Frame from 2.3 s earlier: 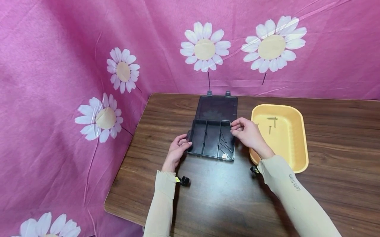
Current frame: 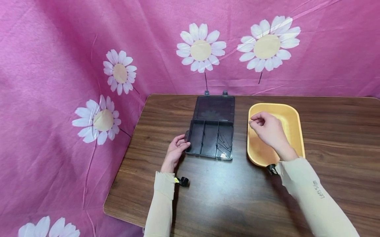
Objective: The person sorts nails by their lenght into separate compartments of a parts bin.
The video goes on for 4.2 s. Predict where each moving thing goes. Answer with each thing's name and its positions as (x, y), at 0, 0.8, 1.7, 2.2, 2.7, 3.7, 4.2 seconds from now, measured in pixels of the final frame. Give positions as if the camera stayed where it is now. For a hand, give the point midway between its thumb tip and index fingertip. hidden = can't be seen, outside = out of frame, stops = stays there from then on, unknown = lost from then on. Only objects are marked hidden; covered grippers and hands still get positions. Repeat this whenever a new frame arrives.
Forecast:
short silver nail: (266, 129) (266, 129) (266, 129) (266, 131) (266, 131) (267, 124) (264, 118)
right hand: (257, 121) (274, 110) (274, 129) (276, 129) (274, 131) (273, 121) (269, 114)

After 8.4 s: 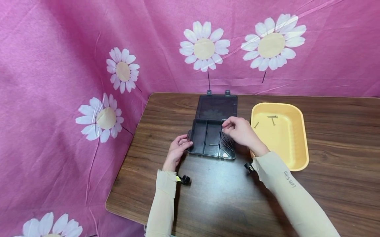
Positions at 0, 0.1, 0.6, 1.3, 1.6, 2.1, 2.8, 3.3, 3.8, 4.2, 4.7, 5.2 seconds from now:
short silver nail: (273, 121) (273, 121) (273, 121) (273, 121) hidden hidden hidden (264, 127) (264, 127) (264, 126) (266, 125) (268, 129)
right hand: (227, 129) (229, 128) (242, 120) (272, 114) (274, 120) (277, 121) (277, 125) (274, 130) (276, 130) (274, 131) (276, 128) (279, 119)

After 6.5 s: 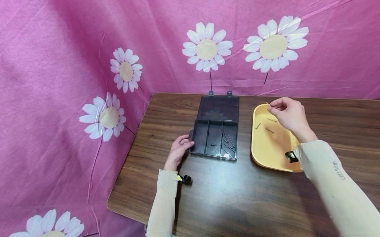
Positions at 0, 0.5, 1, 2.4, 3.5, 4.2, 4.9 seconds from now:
short silver nail: (269, 105) (262, 104) (252, 107) (227, 119) (217, 131) (216, 136) (216, 139)
right hand: (276, 106) (269, 105) (259, 108) (232, 119) (222, 132) (220, 136) (220, 135)

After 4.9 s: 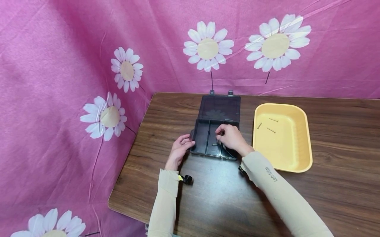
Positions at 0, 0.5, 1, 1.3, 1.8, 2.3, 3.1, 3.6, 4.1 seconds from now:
right hand: (221, 135) (224, 130) (232, 121) (242, 117) (263, 113) (278, 125) (277, 129) stops

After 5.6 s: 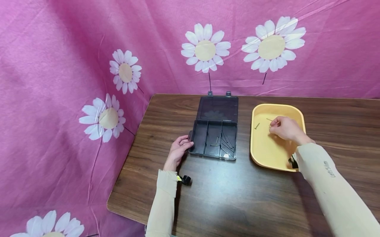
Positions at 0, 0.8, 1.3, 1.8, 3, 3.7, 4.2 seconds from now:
short silver nail: (270, 128) (269, 119) (264, 115) (253, 114) (222, 121) (215, 127) (214, 129)
right hand: (277, 128) (276, 119) (271, 115) (259, 114) (227, 123) (221, 129) (220, 131)

